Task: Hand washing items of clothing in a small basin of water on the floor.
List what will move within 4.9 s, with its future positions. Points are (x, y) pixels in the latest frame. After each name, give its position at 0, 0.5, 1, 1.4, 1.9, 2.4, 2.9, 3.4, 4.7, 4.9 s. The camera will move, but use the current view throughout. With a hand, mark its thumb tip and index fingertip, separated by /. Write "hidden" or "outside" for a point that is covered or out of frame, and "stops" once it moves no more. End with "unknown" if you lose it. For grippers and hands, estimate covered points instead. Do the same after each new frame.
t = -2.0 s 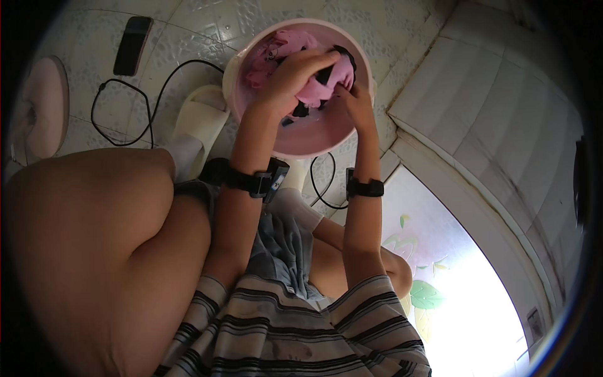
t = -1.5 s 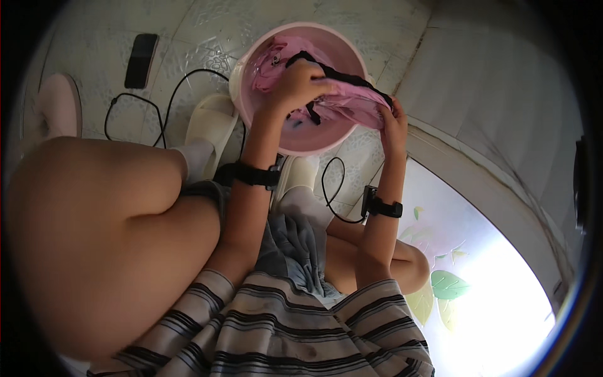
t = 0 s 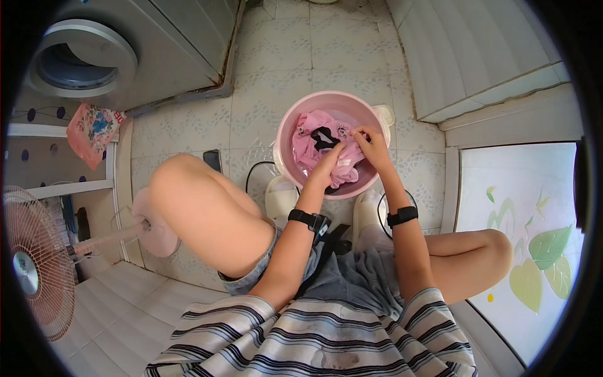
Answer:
pink garment with black trim: (339, 156) (331, 147) (337, 145) (350, 139) (342, 142) (335, 142) (341, 148) (349, 154) (349, 158) (344, 150)
left hand: (343, 142)/(352, 146) (325, 129)/(325, 126) (293, 131)/(289, 120) (343, 132)/(345, 122) (364, 174)/(342, 134) (360, 163)/(354, 153) (353, 166)/(354, 155) (346, 147)/(341, 133) (334, 108)/(327, 88) (355, 173)/(360, 145)
right hand: (353, 133)/(352, 134) (337, 159)/(341, 141) (392, 136)/(385, 128) (375, 125)/(364, 120) (364, 122)/(357, 120) (336, 145)/(343, 131) (360, 124)/(357, 136) (360, 136)/(361, 127) (359, 135)/(358, 131) (365, 127)/(359, 123)

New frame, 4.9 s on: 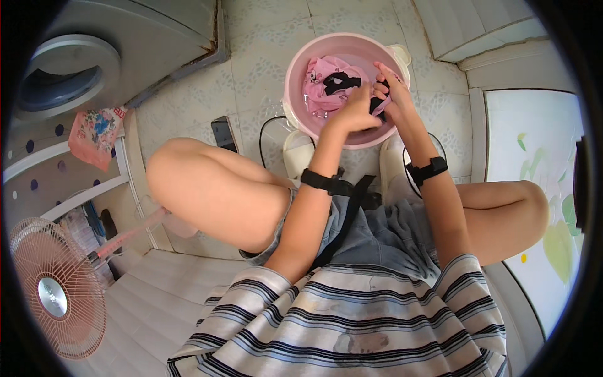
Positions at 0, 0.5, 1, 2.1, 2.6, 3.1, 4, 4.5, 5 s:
pink garment with black trim: (363, 94) (352, 89) (352, 96) (352, 78) (342, 89) (381, 93) (382, 72) (381, 74) (377, 79)
left hand: (378, 119)/(380, 87) (374, 103)/(370, 96) (339, 89)/(341, 75) (383, 80)/(343, 64) (343, 64)/(343, 80) (376, 96)/(359, 71) (375, 94)/(369, 86) (384, 105)/(375, 91) (377, 105)/(365, 92)
right hand: (382, 67)/(375, 64) (370, 58)/(369, 70) (373, 88)/(375, 75) (344, 96)/(350, 94) (336, 107)/(341, 106) (370, 84)/(364, 78) (370, 53)/(378, 64) (367, 59)/(376, 71) (360, 67)/(365, 71)

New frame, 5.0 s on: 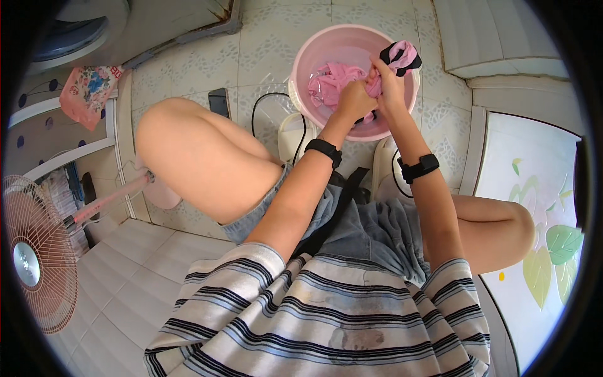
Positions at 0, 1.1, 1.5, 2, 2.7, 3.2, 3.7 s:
pink garment with black trim: (384, 75) (363, 63) (376, 75) (370, 87) (350, 84) (358, 88) (350, 80)
left hand: (379, 101)/(368, 86) (380, 92)/(381, 82) (334, 52)/(329, 52) (328, 51)/(329, 55) (330, 46)/(329, 53) (333, 49)/(339, 58) (342, 72)/(357, 70)
right hand: (370, 60)/(374, 65) (369, 78)/(370, 56) (416, 75)/(420, 52) (423, 80)/(416, 65) (397, 89)/(397, 67) (395, 78)/(391, 74) (336, 82)/(345, 83)

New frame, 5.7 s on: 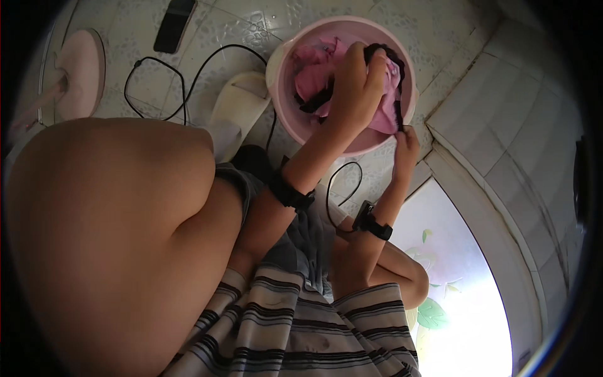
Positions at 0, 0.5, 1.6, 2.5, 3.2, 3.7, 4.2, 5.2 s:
pink garment with black trim: (377, 92) (378, 107) (380, 124) (345, 110) (380, 119) (378, 115) (392, 115) (391, 108)
left hand: (386, 60)/(376, 63) (381, 80)/(369, 68) (397, 108)/(380, 114) (354, 96)/(355, 97) (374, 87)/(380, 93) (388, 87)/(398, 94) (385, 106)/(380, 101) (382, 113)/(375, 101)
right hand: (400, 133)/(398, 130) (405, 129)/(405, 119) (411, 127)/(401, 126) (358, 88)/(358, 104) (419, 99)/(410, 106) (392, 108)/(392, 98) (430, 122)/(420, 111) (434, 114)/(426, 116)

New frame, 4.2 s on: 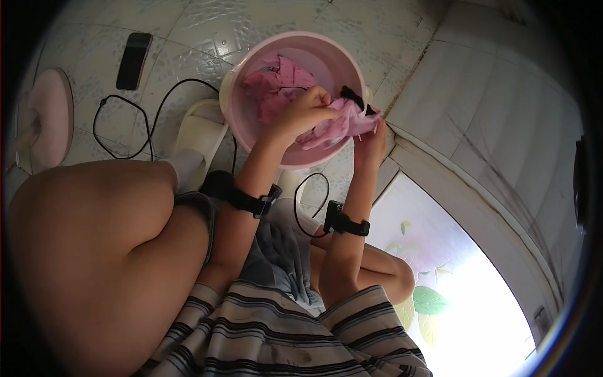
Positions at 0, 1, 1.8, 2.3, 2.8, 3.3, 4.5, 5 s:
pink garment with black trim: (345, 120) (343, 113) (313, 115) (310, 109) (299, 109) (312, 110) (311, 98) (334, 112)
left hand: (335, 112)/(330, 108) (334, 119)/(327, 110) (303, 102)/(314, 103) (302, 98)/(314, 101) (291, 94)/(302, 102) (322, 79)/(323, 81) (317, 110)/(307, 90) (326, 128)/(327, 95)
right hand: (384, 119)/(373, 111) (387, 110)/(379, 114) (324, 98)/(321, 113) (309, 107)/(311, 113) (303, 96)/(307, 109) (330, 105)/(329, 88) (329, 95)/(335, 78) (378, 99)/(367, 99)

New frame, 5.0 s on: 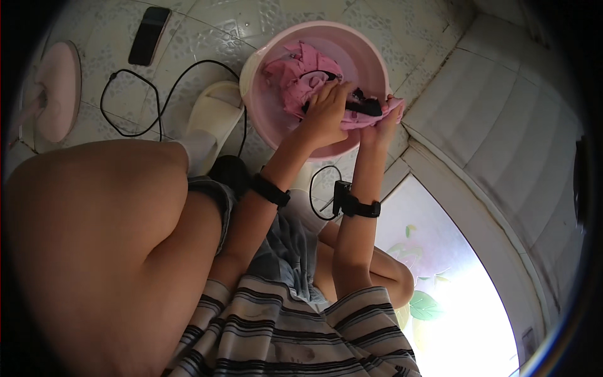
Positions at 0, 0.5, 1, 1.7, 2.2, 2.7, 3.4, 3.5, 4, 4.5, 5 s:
pink garment with black trim: (356, 108) (335, 96) (330, 100) (333, 106) (354, 106) (348, 99) (325, 101) (328, 107) (333, 109) (324, 102) (325, 111)
left hand: (347, 123)/(352, 90) (329, 106)/(325, 97) (341, 124)/(340, 107) (337, 120)/(336, 113) (335, 106)/(339, 88) (343, 76)/(348, 77) (320, 73)/(321, 77) (313, 81)/(314, 81) (329, 92)/(337, 95) (324, 94)/(324, 102) (317, 93)/(313, 97)
right hand: (401, 100)/(390, 99) (373, 72)/(359, 82) (335, 86)/(352, 73) (366, 79)/(364, 96) (385, 98)/(380, 98) (355, 114)/(372, 90) (329, 99)/(334, 100) (298, 98)/(300, 102) (345, 86)/(346, 105) (334, 89)/(332, 104) (312, 114)/(311, 127)

